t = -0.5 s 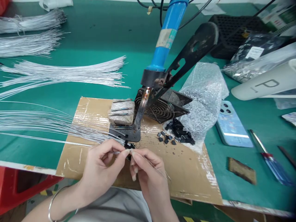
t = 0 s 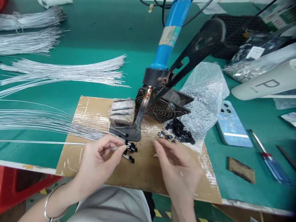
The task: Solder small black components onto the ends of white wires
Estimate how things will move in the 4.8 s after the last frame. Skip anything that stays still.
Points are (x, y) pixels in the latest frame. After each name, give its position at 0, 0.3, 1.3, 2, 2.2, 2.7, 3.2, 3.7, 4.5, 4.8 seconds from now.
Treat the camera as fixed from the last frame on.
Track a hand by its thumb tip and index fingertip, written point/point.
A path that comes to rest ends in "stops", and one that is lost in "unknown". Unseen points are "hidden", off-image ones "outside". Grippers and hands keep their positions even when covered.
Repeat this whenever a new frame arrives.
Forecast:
white wire with small connector end: (63, 143) (62, 143) (67, 138) (67, 136) (69, 134) (71, 133) (71, 133) (71, 132) (73, 127) (73, 126)
thin silver solder wire: (176, 173) (183, 175) (185, 167) (177, 170) (167, 167) (163, 169) (163, 169) (153, 156) (159, 163) (161, 163)
small black component: hidden hidden (156, 146) (150, 148) (136, 146) (133, 147) (132, 146) (131, 143) (135, 134) (135, 133)
left hand: (123, 146)/(124, 150) (122, 146)/(123, 150) (122, 143)/(122, 149) (123, 144)/(123, 150) (126, 144)/(126, 151) (127, 144)/(128, 153) (128, 144)/(129, 153) (128, 141)/(128, 147) (128, 133)/(130, 137) (128, 131)/(130, 135)
right hand: (152, 142)/(153, 140) (161, 136)/(163, 138) (165, 147)/(162, 147) (150, 145)/(150, 144) (139, 143)/(137, 143) (135, 146)/(132, 141) (134, 145)/(132, 140) (154, 146)/(144, 135) (144, 143)/(145, 153) (144, 143)/(147, 153)

